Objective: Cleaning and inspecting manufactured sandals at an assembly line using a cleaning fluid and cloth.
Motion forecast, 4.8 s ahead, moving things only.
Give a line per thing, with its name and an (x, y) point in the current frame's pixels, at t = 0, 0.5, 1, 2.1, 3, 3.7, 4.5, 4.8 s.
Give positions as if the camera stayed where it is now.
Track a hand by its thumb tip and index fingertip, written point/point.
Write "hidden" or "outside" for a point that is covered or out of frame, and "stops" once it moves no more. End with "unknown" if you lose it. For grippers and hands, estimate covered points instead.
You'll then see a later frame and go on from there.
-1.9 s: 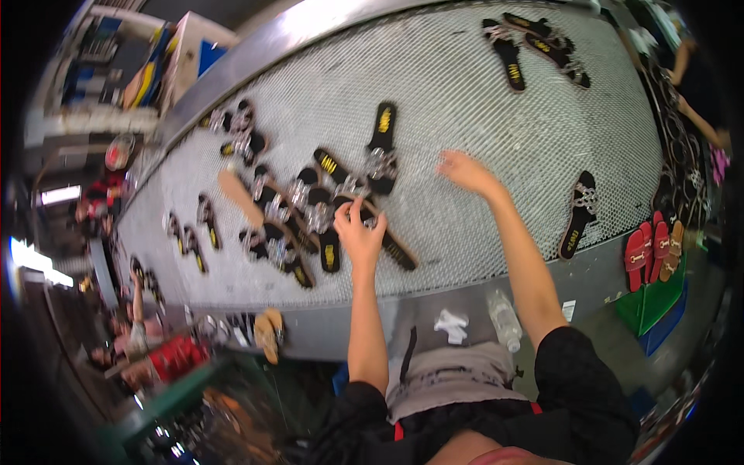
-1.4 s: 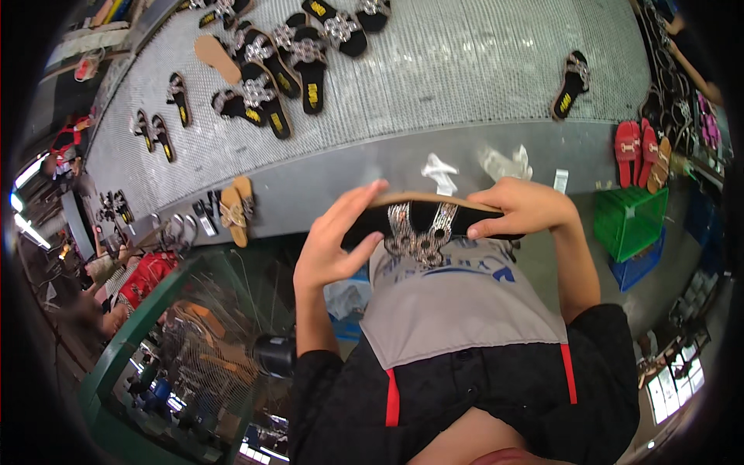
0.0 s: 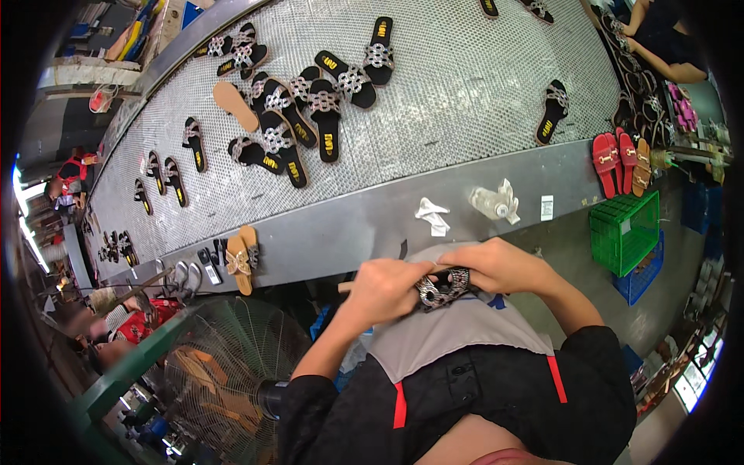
black rhinestone sandal with tan sole: (432, 282) outside outside stops
black rhinestone sandal with tan sole: (379, 51) (379, 51) (396, 49) (367, 239) (359, 68) outside stops
black rhinestone sandal with tan sole: (346, 79) (346, 79) (346, 79) (346, 79) (346, 79) (382, 118) (378, 309) (346, 237)
left hand: (412, 278)/(426, 263) (384, 154)/(392, 139) (412, 77)/(413, 48) (363, 271)/(342, 219) (348, 89)/(355, 76) (388, 132)/(368, 104) (366, 312)/(370, 286) (348, 301)/(332, 236)
right hand: (469, 270)/(445, 257) (480, 29)/(469, 16) (440, 102)/(442, 73) (400, 275)/(391, 220) (399, 95)/(385, 85) (417, 132)/(401, 107) (422, 312)/(414, 288) (381, 310)/(380, 245)

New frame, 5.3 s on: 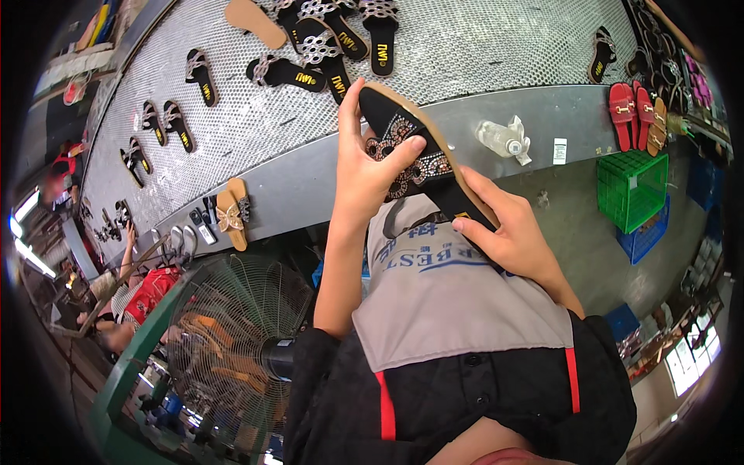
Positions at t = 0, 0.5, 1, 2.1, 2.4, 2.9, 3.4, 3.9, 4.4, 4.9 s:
black rhinestone sandal with tan sole: (424, 165) outside outside stops
black rhinestone sandal with tan sole: (380, 33) (380, 33) (380, 33) (381, 189) (379, 228) (374, 169) (339, 177) (289, 184) (252, 195) (252, 195)
black rhinestone sandal with tan sole: (323, 56) (323, 56) (323, 56) (323, 56) (323, 56) (323, 56) (323, 56) (343, 41) (300, 149) (295, 173)
left hand: (425, 138)/(363, 80) (362, 36)/(342, 32) (387, 64)/(392, 52) (318, 183)/(283, 146) (332, 240)/(264, 191) (354, 160)/(313, 130) (336, 163)/(331, 150) (282, 172)/(278, 157) (354, 186)/(341, 151) (314, 208)/(299, 189)
right hand: (459, 223)/(459, 165) (449, 48)/(434, 25) (544, 1)/(548, 4) (463, 242)/(436, 248) (471, 278)/(417, 314) (415, 230)/(412, 184) (393, 198)/(394, 172) (363, 77)/(377, 62) (375, 182)/(376, 175) (386, 196)/(388, 183)

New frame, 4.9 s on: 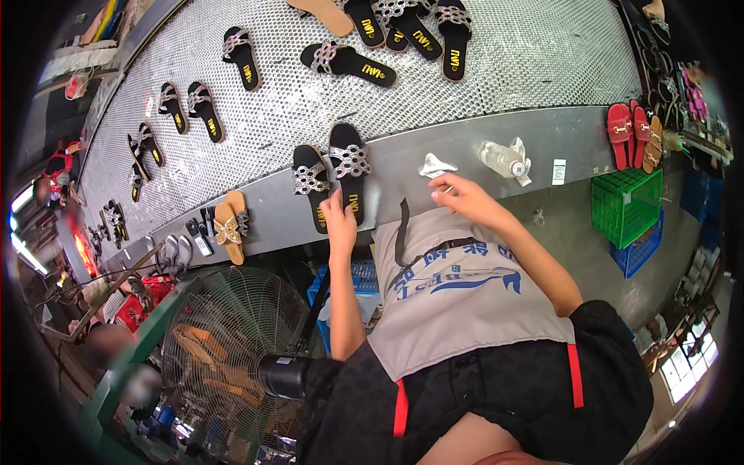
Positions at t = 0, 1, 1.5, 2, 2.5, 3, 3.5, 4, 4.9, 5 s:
black rhinestone sandal with tan sole: (349, 169) (321, 164) stops
black rhinestone sandal with tan sole: (348, 63) (360, 157) (307, 182) (282, 189) stops
black rhinestone sandal with tan sole: (410, 27) (410, 27) (410, 27) (410, 12) (363, 197) (364, 252) (353, 265) (407, 228) outside outside
black rhinestone sandal with tan sole: (363, 20) (363, 20) (363, 20) (363, 20) (363, 20) (363, 20) (363, 20) (363, 20) (363, 20) (390, 2)
left hand: (355, 206)/(341, 186) (371, 168)/(363, 161) (318, 194)/(298, 188) (307, 217)/(282, 209) (361, 167)/(311, 128) (364, 227)/(299, 179) (319, 247)/(286, 201) (386, 219)/(394, 192) (349, 167)/(361, 162) (352, 168)/(361, 164)
right hand: (436, 197)/(434, 187) (390, 210)/(402, 180) (436, 137)/(437, 125) (434, 55)/(448, 34) (429, 262)/(438, 226) (431, 312)/(435, 274) (437, 312)/(430, 275) (419, 225)/(420, 201) outside (404, 1)/outside

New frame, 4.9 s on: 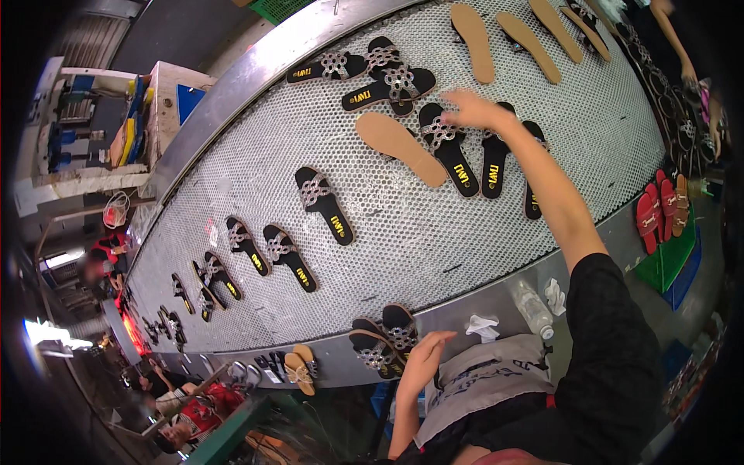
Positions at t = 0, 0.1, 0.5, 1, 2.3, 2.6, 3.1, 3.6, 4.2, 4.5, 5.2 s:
black rhinestone sandal with tan sole: (449, 149) (447, 155) (473, 301) (464, 444) (453, 377) (441, 390) (459, 419) (485, 209) (483, 33) stops
black rhinestone sandal with tan sole: (401, 148) (401, 148) (401, 148) (401, 148) (401, 148) (401, 148) (401, 148) (401, 148) (401, 148) (390, 190) outside
left hand: (442, 342)/(450, 335) (444, 344)/(450, 336) (453, 361)/(438, 340) (445, 432)/(419, 419) (425, 379)/(420, 362) (423, 390)/(425, 377) (435, 409)/(436, 400) (347, 340)/(347, 331) (385, 349)/(392, 345) (384, 365)/(388, 357) (279, 416)/(295, 407)
right hand: (448, 122)/(440, 99) (458, 148)/(440, 124) (492, 292)/(502, 259) (496, 441)/(528, 388) (472, 365)/(465, 352) (452, 383)/(442, 371) (452, 412)/(454, 401) (503, 243)/(500, 218) (433, 111)/(440, 98) (408, 211)/(412, 176) outside/(369, 436)

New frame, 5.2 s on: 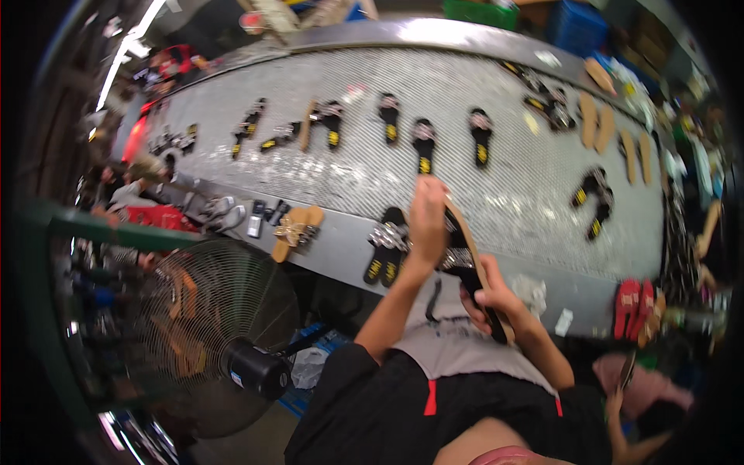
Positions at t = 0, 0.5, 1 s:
black rhinestone sandal with tan sole: (467, 265) (480, 270) (501, 225)
left hand: (433, 185)/(442, 194) (443, 181)/(453, 204) (470, 201)/(470, 204)
right hand: (477, 297)/(468, 265) (483, 307)/(472, 277) (490, 268)/(501, 238)

